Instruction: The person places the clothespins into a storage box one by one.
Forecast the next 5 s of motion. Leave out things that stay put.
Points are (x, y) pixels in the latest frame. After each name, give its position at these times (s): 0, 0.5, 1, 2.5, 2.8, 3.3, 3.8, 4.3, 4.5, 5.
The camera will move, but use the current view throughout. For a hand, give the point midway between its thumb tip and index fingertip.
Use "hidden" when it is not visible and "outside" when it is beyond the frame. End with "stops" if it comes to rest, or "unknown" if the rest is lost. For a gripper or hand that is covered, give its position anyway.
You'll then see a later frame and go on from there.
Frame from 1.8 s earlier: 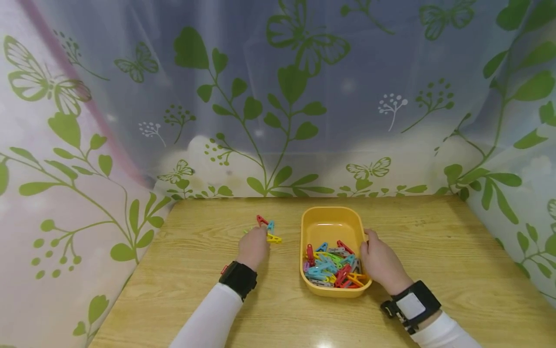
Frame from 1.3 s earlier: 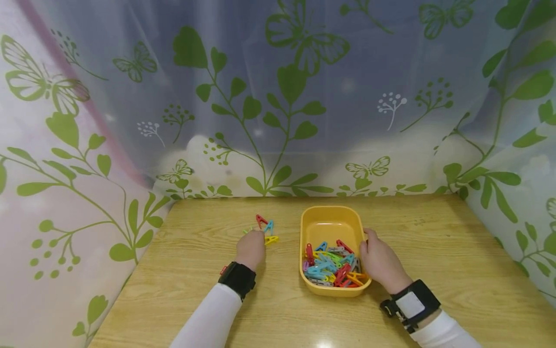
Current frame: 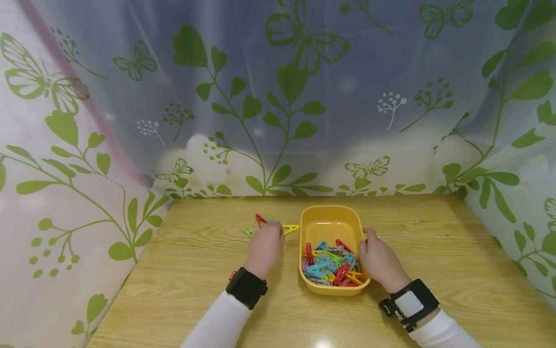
yellow clothespin: (290, 229) (316, 241) (324, 251) (323, 255) stops
left hand: (283, 233) (305, 245) (312, 252) (312, 253) (310, 252) (293, 237) (258, 225) (247, 227) (245, 228) (242, 232)

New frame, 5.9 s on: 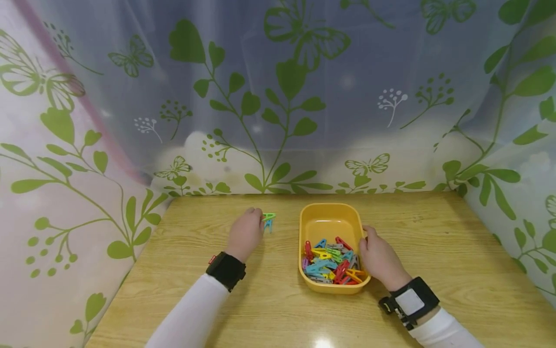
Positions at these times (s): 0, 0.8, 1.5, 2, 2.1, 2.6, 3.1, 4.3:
green clothespin: (268, 216) (315, 238) (324, 250) stops
left hand: (263, 220) (305, 238) (312, 248) (314, 253) (314, 253) (303, 237) (272, 224) (268, 231)

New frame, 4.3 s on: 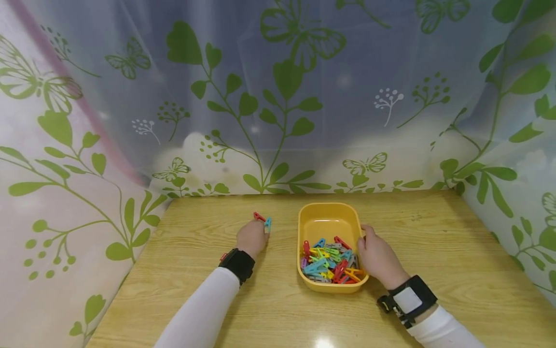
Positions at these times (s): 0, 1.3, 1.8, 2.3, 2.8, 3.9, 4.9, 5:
light blue clothespin: (268, 223) (269, 222) (273, 223) (284, 217) (320, 239) (327, 253) (322, 253) (322, 253)
left hand: (266, 231) (271, 232) (266, 227) (280, 223) (309, 242) (318, 255) (311, 246) (308, 243)

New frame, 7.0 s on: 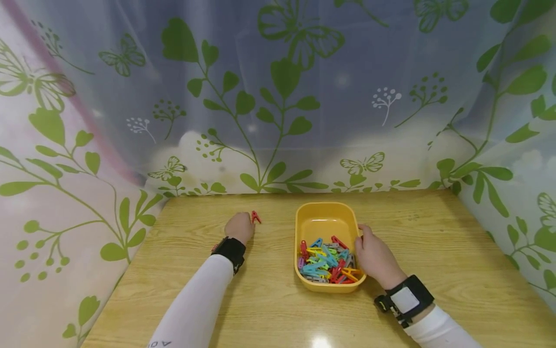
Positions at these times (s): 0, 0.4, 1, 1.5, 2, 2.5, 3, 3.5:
red clothespin: (255, 217) (254, 218) (266, 209) (303, 220) (315, 238) (319, 250) (322, 255) (324, 256)
left hand: (253, 223) (248, 222) (260, 216) (291, 226) (303, 242) (306, 251) stops

